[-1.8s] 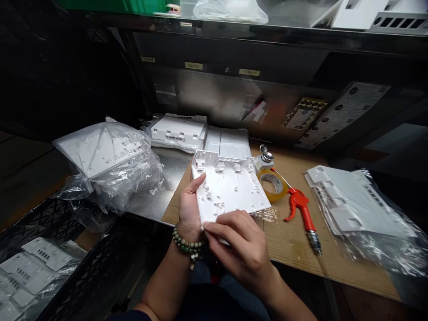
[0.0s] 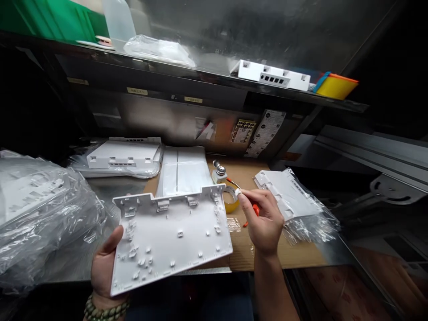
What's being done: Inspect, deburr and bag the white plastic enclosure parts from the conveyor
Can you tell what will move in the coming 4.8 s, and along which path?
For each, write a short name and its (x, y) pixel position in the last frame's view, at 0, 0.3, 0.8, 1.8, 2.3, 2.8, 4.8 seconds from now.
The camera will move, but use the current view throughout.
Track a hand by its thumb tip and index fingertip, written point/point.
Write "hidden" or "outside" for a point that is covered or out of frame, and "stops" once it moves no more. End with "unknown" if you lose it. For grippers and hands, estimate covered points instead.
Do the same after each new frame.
white plastic enclosure cover: (172, 237) (179, 244) (187, 241) (153, 240) (103, 306) outside (143, 267)
red air blow gun: (255, 210) (255, 210) (255, 210) (255, 210) (256, 207) outside (259, 205)
small white wiping wad: (237, 192) (233, 195) (238, 196) (227, 191) (228, 199) stops
left hand: (124, 226)/(138, 205) (136, 233)/(132, 210) (147, 231)/(168, 203) (87, 249)/(101, 211) unknown
right hand: (242, 196)/(241, 191) (239, 197)/(237, 193) (241, 198)/(240, 195) (228, 189)/(229, 190) (260, 215)/(261, 210) outside (248, 206)/(247, 198)

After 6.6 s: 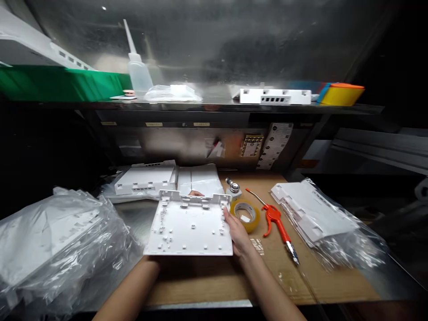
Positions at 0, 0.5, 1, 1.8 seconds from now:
white plastic enclosure cover: (191, 225) (186, 246) (256, 226) (239, 235)
left hand: (203, 196)/(204, 195) (204, 202)/(205, 198) (201, 199)/(213, 188) (209, 196)/(221, 175)
right hand: (222, 207)/(214, 211) (218, 215)/(211, 218) (275, 254)/(277, 235) (257, 270)/(263, 245)

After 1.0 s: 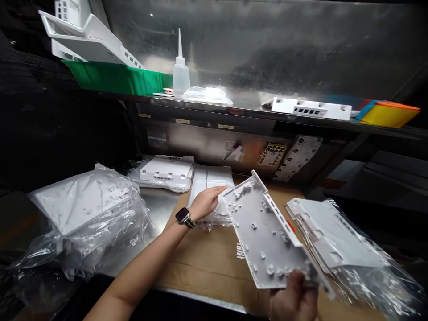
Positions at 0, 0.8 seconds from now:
white plastic enclosure cover: (269, 236) (252, 240)
left hand: (216, 198)/(229, 189) (225, 197)/(240, 178)
right hand: (288, 268)/(290, 251) (267, 279)/(276, 256)

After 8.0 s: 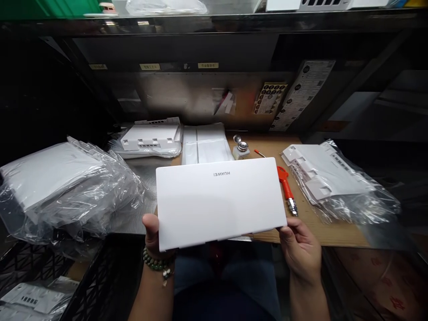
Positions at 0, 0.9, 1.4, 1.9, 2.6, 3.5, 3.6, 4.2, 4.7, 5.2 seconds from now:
white plastic enclosure cover: (219, 202) (212, 199) (210, 200) (218, 211) (222, 214) (224, 216) (224, 216) (225, 214) (223, 205) (207, 211)
left hand: (141, 213)/(177, 184) (165, 205)/(166, 182) (163, 202)/(170, 185) (183, 216)/(185, 200) (178, 216)/(187, 196) (194, 200)/(188, 188) (187, 194)/(188, 191) (174, 191)/(186, 194) (178, 212)/(184, 209) (184, 223)/(189, 210)
right hand: (278, 227)/(278, 222) (275, 230)/(275, 226) (273, 231)/(272, 228) (265, 199)/(270, 201) (288, 201)/(275, 195) (266, 211)/(266, 206) (266, 212)/(266, 207) (268, 212)/(268, 206) (274, 211)/(271, 206) (260, 195)/(249, 194)

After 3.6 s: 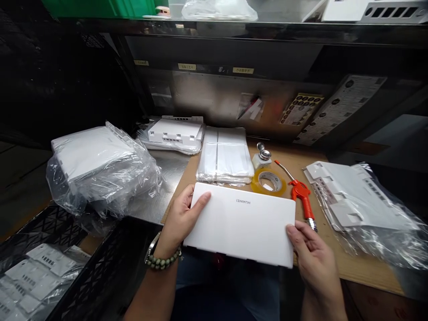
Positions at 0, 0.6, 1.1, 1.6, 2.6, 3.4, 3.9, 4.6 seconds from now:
white plastic enclosure cover: (241, 223) (243, 221) (245, 211) (225, 213) (195, 192) (203, 187) (209, 189) (215, 193)
small white wiping wad: (267, 187) (267, 187) (267, 187) (267, 187) (265, 153) (264, 152) (232, 178) (225, 193)
left hand: (210, 193)/(209, 190) (198, 188)/(207, 193) (202, 209)/(208, 207) (204, 221)/(210, 210) (184, 203)/(181, 195) (194, 205)/(196, 195) (200, 208)/(206, 198) (204, 212)/(213, 203)
right hand: (286, 228)/(285, 222) (288, 228)/(287, 221) (297, 229)/(294, 222) (282, 208)/(269, 205) (263, 154)/(268, 151) (271, 153)/(266, 153) (239, 182)/(237, 177) (232, 195)/(227, 193)

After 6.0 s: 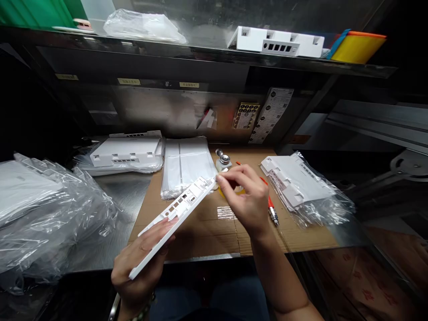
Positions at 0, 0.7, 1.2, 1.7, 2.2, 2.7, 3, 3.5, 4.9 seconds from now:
white plastic enclosure cover: (177, 218) (179, 218) (175, 222) (183, 217) (202, 211) (186, 204) (183, 205) (180, 207) (160, 221)
small white wiping wad: (217, 177) (210, 188) (219, 178) (253, 163) (257, 180) (254, 190) (155, 269) (162, 263) (223, 213)
left hand: (169, 234)/(171, 230) (168, 239)/(174, 235) (166, 240)/(172, 235) (165, 235)/(162, 227) (161, 251)/(162, 208) (148, 197)/(173, 182) (157, 195)/(178, 180) (151, 197)/(172, 181) (103, 216)/(120, 196)
right hand: (220, 179)/(215, 181) (215, 192)/(208, 193) (222, 184)/(216, 186) (256, 162)/(255, 163) (263, 178)/(253, 180) (253, 195)/(254, 189) (169, 266)/(157, 265) (173, 260)/(164, 257) (230, 214)/(223, 211)

